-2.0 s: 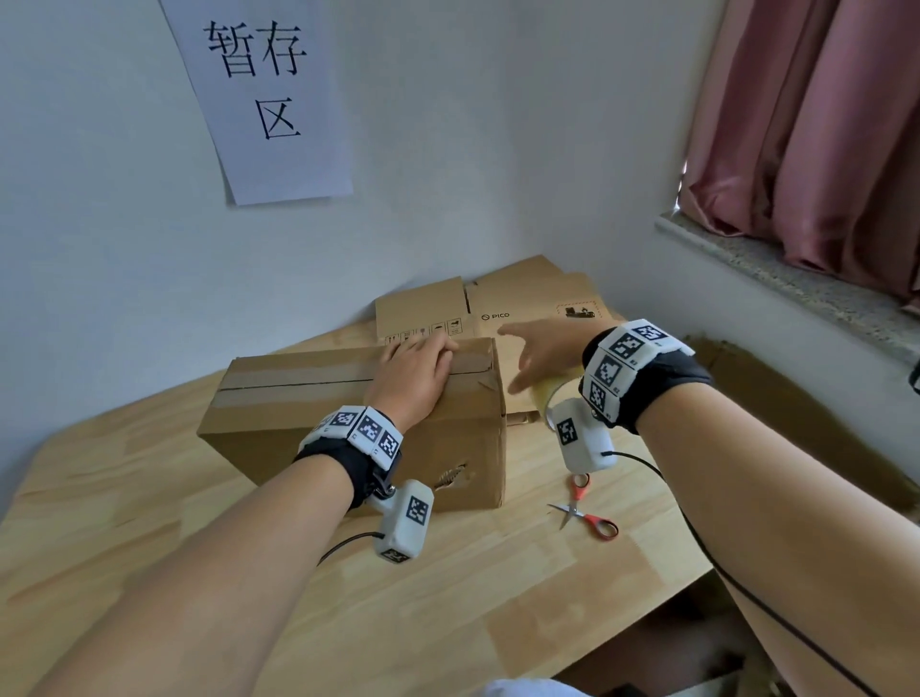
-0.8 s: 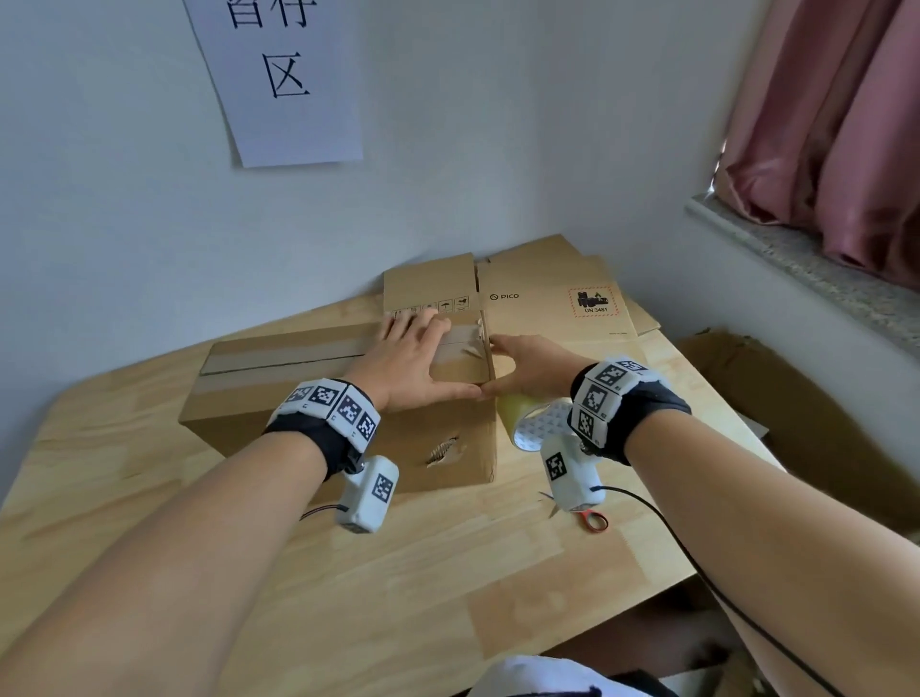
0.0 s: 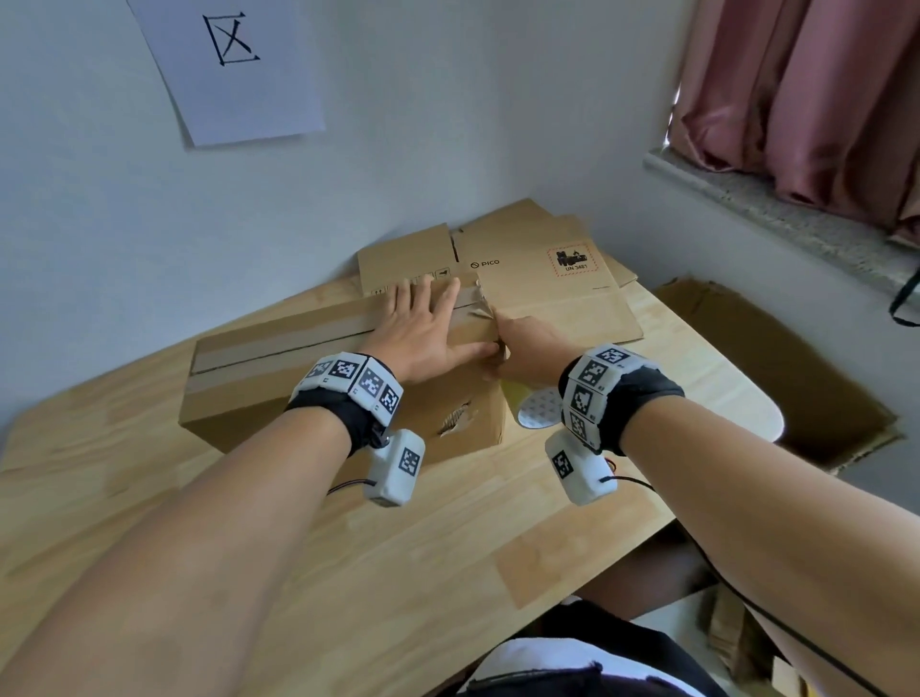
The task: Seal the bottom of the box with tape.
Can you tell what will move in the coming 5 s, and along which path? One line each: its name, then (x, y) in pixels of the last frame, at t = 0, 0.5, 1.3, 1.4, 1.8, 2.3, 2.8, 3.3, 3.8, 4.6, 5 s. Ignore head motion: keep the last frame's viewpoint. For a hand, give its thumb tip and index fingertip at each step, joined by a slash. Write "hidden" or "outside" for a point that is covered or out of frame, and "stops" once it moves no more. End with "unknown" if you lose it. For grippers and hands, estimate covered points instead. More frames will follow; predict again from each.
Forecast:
yellowish tape roll: (535, 401) (554, 390) (535, 366) (530, 365) (531, 359) (551, 301) (496, 276) (475, 281) stops
left hand: (494, 346)/(455, 280) (496, 343)/(454, 279) (495, 350)/(455, 285) (493, 346)/(456, 286) (459, 306)/(457, 282) (458, 302)/(459, 301) (454, 303)/(455, 304) (443, 303)/(444, 306) (421, 272)/(441, 271) (431, 255)/(436, 257) (453, 273)/(446, 255)
right hand: (483, 371)/(490, 307) (508, 354)/(485, 306) (469, 308)/(497, 314) (469, 304)/(499, 316) (469, 304)/(490, 310) (509, 226)/(514, 253) (472, 204)/(476, 237) (428, 226)/(437, 245) (427, 230)/(437, 250) stops

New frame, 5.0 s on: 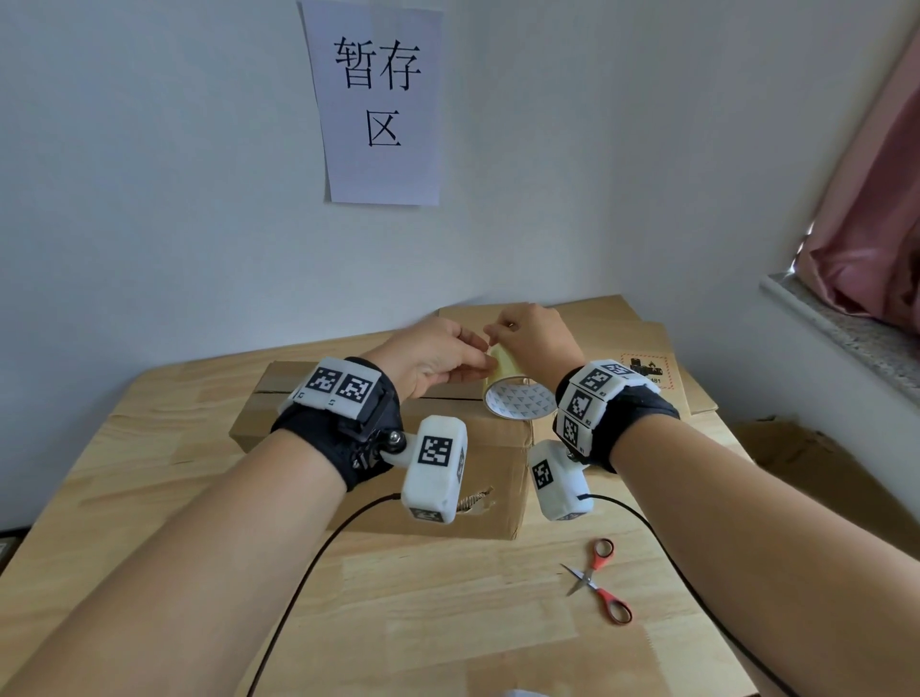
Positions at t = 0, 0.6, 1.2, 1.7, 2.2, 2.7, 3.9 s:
yellowish tape roll: (517, 385) (514, 388) (514, 390) (511, 387) (494, 388) (483, 386) (495, 385)
left hand: (492, 369)/(490, 351) (494, 370)/(488, 372) (486, 374)/(488, 377) (490, 352)/(487, 362) (456, 369)/(455, 362) (442, 321)/(438, 315) (455, 454)/(445, 394)
right hand: (489, 324)/(492, 343) (489, 325)/(492, 345) (489, 325)/(497, 346) (489, 309)/(483, 338) (483, 325)/(492, 352) (462, 324)/(462, 348) (470, 333)/(473, 346)

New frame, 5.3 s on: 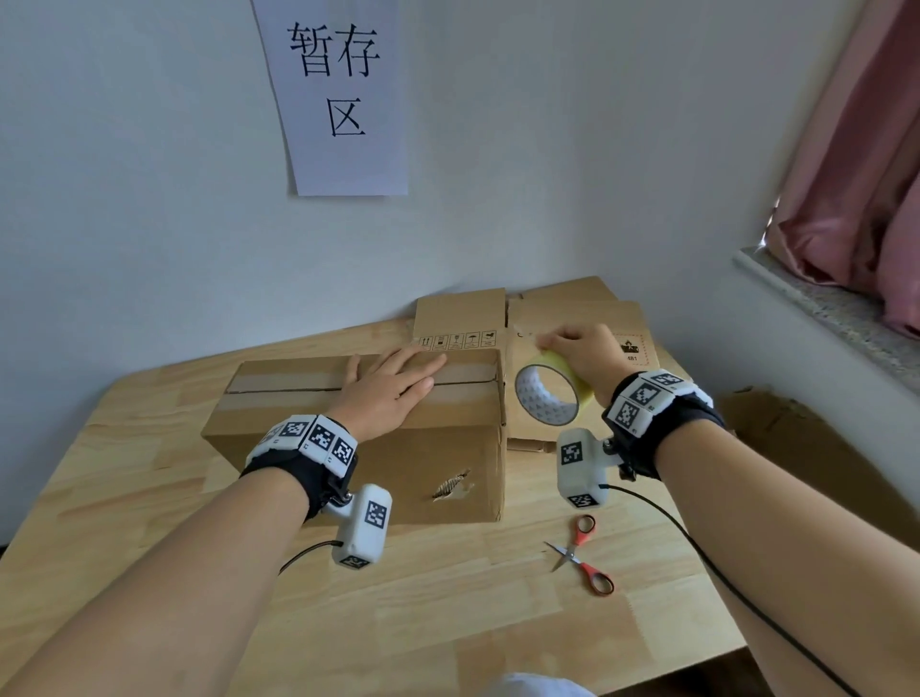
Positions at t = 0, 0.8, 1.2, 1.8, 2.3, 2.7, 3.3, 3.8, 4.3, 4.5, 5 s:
yellowish tape roll: (551, 388) (531, 392) (528, 383) (524, 390) (522, 397) (521, 402) (521, 404) (522, 403) (524, 402) (531, 394) (537, 398)
left hand: (429, 377)/(446, 358) (427, 380)/(445, 361) (430, 377)/(446, 362) (428, 378)/(444, 362) (428, 378)/(445, 364) (432, 378)/(446, 363) (463, 369)/(447, 370) (472, 368)/(446, 364) (478, 379)/(456, 365) (480, 385)/(452, 366) (472, 373)/(451, 366)
right hand: (534, 337)/(536, 352) (516, 340)/(519, 351) (495, 335)/(499, 346) (481, 369)/(494, 372) (478, 383)/(503, 373) (467, 383)/(504, 368) (470, 380)/(505, 362) (471, 377)/(511, 371) (468, 379)/(507, 372) (478, 352)/(501, 362) (500, 338)/(532, 371)

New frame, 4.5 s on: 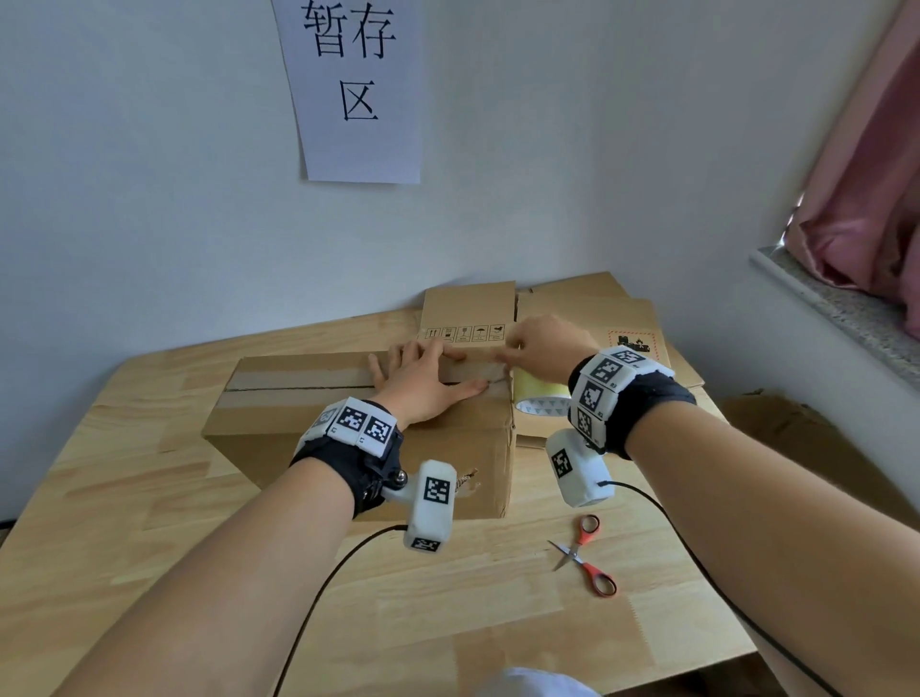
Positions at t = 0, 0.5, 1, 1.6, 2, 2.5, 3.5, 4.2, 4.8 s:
yellowish tape roll: (540, 392) (547, 396) (563, 408) (548, 410) (550, 414) (540, 418) (546, 410) stops
red-handled scissors: (582, 558) (582, 558) (582, 558) (582, 558) (582, 558) (582, 558) (582, 558) (579, 559) (575, 579)
left hand: (489, 382)/(460, 361) (480, 369)/(459, 361) (480, 368)/(458, 360) (474, 369)/(459, 362) (475, 373)/(461, 363) (476, 369)/(459, 360) (476, 375)/(519, 370) stops
right hand: (488, 347)/(511, 358) (511, 334)/(542, 369) (512, 379)/(518, 382) (514, 389)/(507, 391) (521, 386)/(513, 380) (509, 378)/(513, 377) (601, 394)/(591, 389) (585, 565)/(574, 530) (599, 566)/(593, 560)

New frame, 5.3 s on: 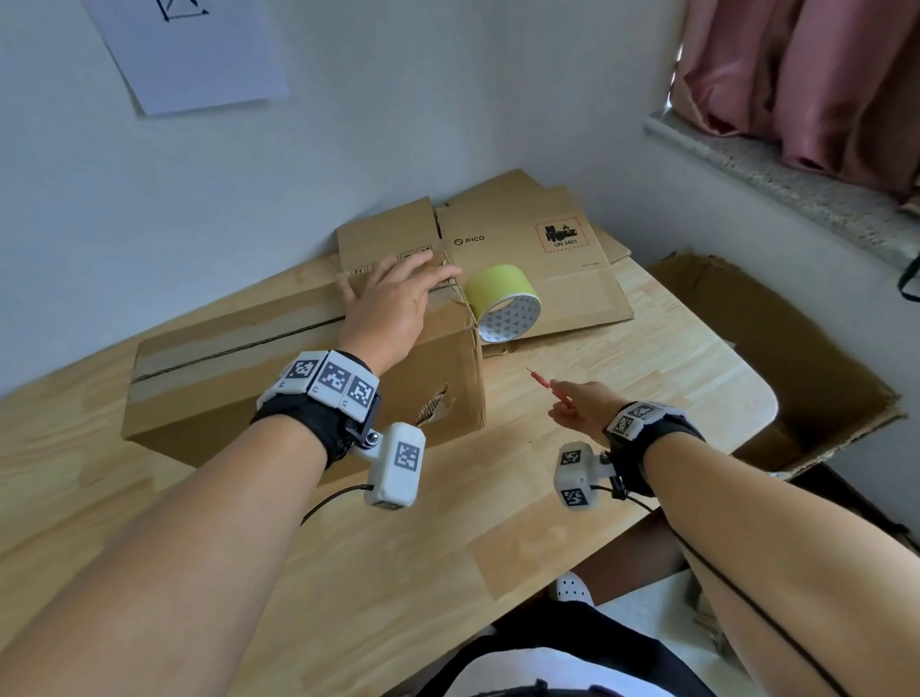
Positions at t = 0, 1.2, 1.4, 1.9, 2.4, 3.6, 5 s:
brown cardboard box: (313, 377) (311, 379) (312, 379) (308, 376) (312, 372) (323, 368) (325, 362)
red-handled scissors: (551, 388) (522, 313) (517, 333) (494, 331) (503, 344) (538, 433) (538, 433)
left hand: (422, 284)/(459, 267) (419, 284)/(459, 266) (421, 284)/(459, 268) (427, 276)/(463, 277) (464, 281)/(474, 286) (462, 284)/(472, 288) (462, 279)/(454, 249)
right hand: (553, 385)/(553, 398) (502, 294)/(508, 340) (493, 314)/(509, 355) (476, 306)/(480, 351) (487, 326)/(495, 367) (548, 365)/(550, 364) (468, 289)/(463, 290)

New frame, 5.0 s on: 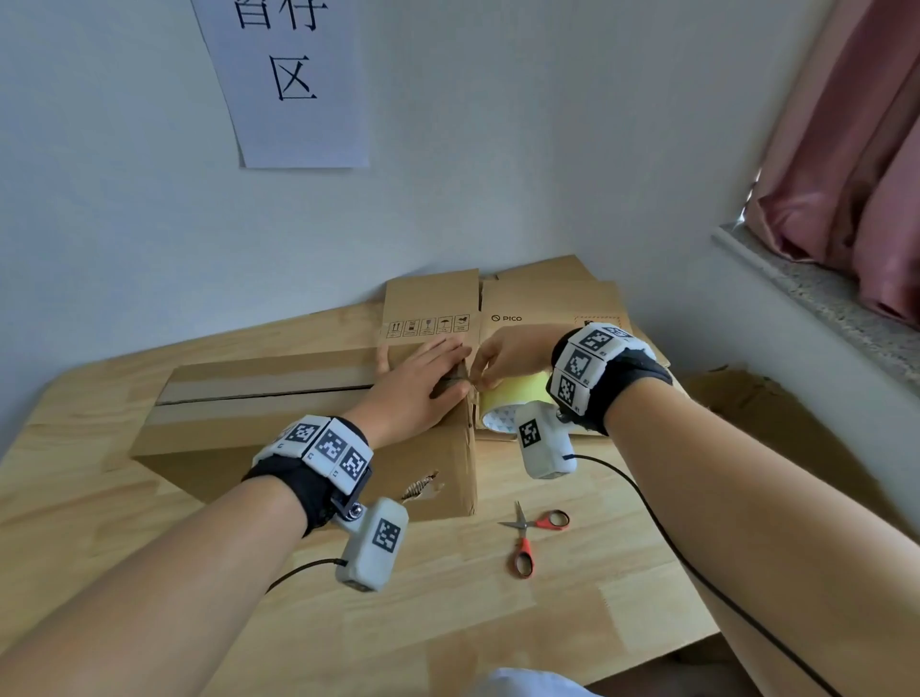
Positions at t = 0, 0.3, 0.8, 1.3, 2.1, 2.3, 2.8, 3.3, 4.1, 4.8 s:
brown cardboard box: (319, 433) (323, 432) (327, 427) (332, 437) (304, 455) (279, 460) (196, 471) (144, 429) (229, 448) (256, 420)
yellowish tape roll: (515, 401) (540, 420) (542, 410) (559, 401) (483, 437) (453, 446) hidden hidden (336, 415) (347, 409)
left hand: (470, 380)/(472, 345) (470, 380)/(474, 345) (471, 374)/(482, 382) (506, 386)/(503, 404) (271, 457)/(284, 371) (235, 465)/(257, 384) (159, 439)/(161, 379) (98, 380)/(77, 330) (228, 415)/(198, 358) (257, 400)/(230, 347)
right hand: (475, 389)/(473, 386) (521, 419)/(516, 419) (521, 380)/(516, 378) (544, 367)/(538, 367) (471, 397)/(463, 396) (454, 402)/(444, 400) (415, 385)/(398, 378) (380, 349)/(357, 344) (357, 377)/(329, 380) (281, 397)/(338, 394)

